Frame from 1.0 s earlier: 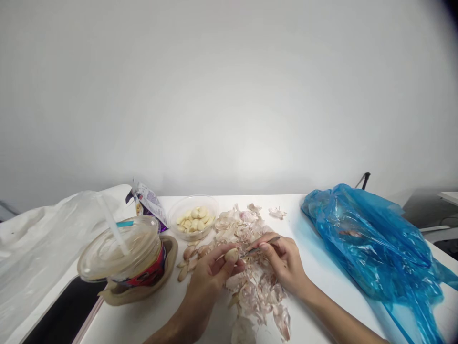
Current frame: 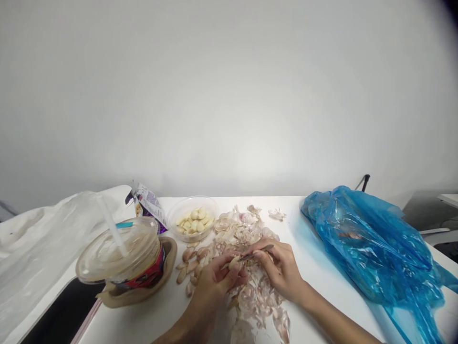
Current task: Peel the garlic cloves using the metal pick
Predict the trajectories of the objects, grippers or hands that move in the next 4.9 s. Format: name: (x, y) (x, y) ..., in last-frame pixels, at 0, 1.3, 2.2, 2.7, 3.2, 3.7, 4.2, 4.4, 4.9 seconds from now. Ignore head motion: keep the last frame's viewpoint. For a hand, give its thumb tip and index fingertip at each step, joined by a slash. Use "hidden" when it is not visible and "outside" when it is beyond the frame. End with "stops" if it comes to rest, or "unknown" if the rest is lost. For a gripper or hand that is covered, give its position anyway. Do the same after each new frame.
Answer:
garlic clove: (235, 263) (235, 268) (235, 259) (232, 253) (232, 254) (229, 252) (232, 254) (234, 256) (229, 253)
metal pick: (255, 252) (249, 260) (259, 248) (260, 246) (259, 244) (259, 247) (261, 248) (259, 253) (256, 254)
left hand: (242, 263)/(243, 256) (247, 269)/(249, 261) (240, 261)/(243, 253) (234, 254)/(238, 247) (234, 255)/(238, 247) (231, 251)/(235, 243) (234, 253)/(241, 246) (236, 256)/(242, 247) (232, 252)/(237, 249)
right hand: (257, 253)/(249, 259) (250, 261)/(246, 269) (260, 248)/(252, 255) (264, 243)/(255, 249) (264, 242)/(255, 246) (264, 244)/(257, 250) (264, 245)/(258, 252) (261, 251)/(255, 257) (261, 256)/(254, 254)

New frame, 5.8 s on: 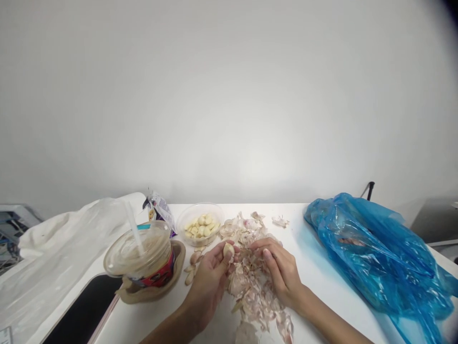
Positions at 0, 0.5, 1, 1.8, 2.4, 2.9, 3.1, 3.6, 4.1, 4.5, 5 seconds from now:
garlic clove: (229, 251) (229, 251) (229, 250) (230, 250) (236, 260) (235, 259) (234, 258) (230, 254) (228, 252) (227, 251) (235, 255)
metal pick: (252, 251) hidden hidden hidden hidden hidden hidden hidden (243, 257) (248, 252) hidden
right hand: (268, 254)/(257, 261) (248, 277)/(237, 275) (249, 279)/(239, 275) (238, 305)/(223, 292) (237, 307)/(225, 301) (240, 299)/(229, 300) (240, 297)/(225, 299) (245, 290)/(228, 285) (252, 264)/(242, 264) (257, 255)/(248, 254) (257, 266)/(247, 254)

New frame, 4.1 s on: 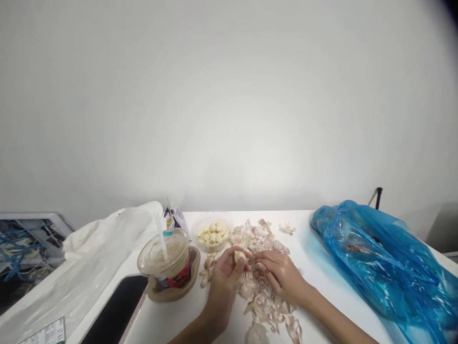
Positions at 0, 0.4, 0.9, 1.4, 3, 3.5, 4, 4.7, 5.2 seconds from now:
garlic clove: (240, 257) (239, 256) (246, 260) (253, 266) (253, 279) (249, 288) (254, 273) (241, 257) (246, 263)
metal pick: (253, 262) (257, 257) hidden hidden (267, 292) (263, 302) (266, 285) (268, 277) (277, 267)
left hand: (243, 259)/(246, 256) (242, 256)/(244, 252) (251, 263)/(253, 255) (256, 269)/(259, 266) unknown
right hand: (262, 268)/(252, 268) (266, 260)/(257, 259) (266, 270)/(257, 259) (256, 278)/(252, 257) (255, 287)/(250, 276) (252, 294)/(246, 285) (259, 280)/(252, 269) (261, 271)/(255, 254) (288, 253)/(268, 267)

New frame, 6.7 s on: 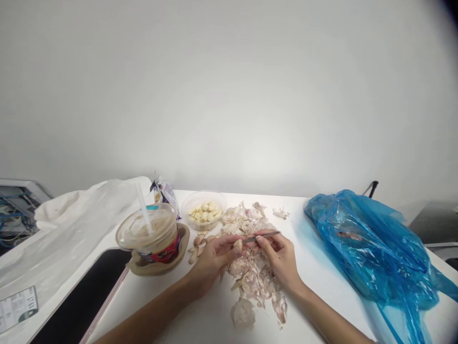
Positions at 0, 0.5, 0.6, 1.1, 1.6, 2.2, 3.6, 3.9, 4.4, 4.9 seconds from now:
right hand: (259, 239)/(256, 236) (259, 238)/(257, 238) (259, 237)/(257, 239) (263, 234)/(260, 239) (261, 235)/(257, 235) (260, 237)/(256, 237) (258, 239)/(256, 244) stops

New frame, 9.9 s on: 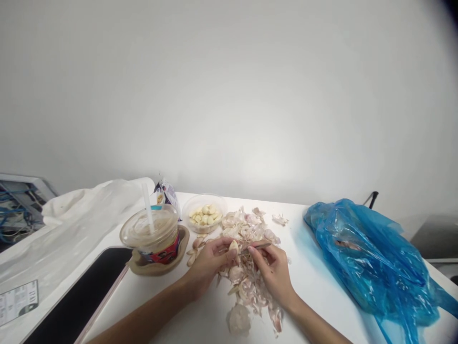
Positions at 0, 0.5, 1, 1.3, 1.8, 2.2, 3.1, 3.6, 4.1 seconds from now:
left hand: (238, 250)/(240, 245) (238, 250)/(240, 244) (238, 250)/(240, 244) (236, 248)/(238, 241) (237, 248)/(238, 241) (235, 247)/(237, 241) (234, 243)/(239, 235) (239, 254)/(239, 242) (241, 257)/(239, 243)
right hand: (252, 248)/(249, 251) (252, 249)/(248, 251) (252, 248)/(248, 250) (251, 248)/(248, 251) (254, 247)/(251, 250) (255, 247)/(251, 248) (261, 249)/(256, 247) (259, 247)/(254, 245) (257, 252)/(252, 249)

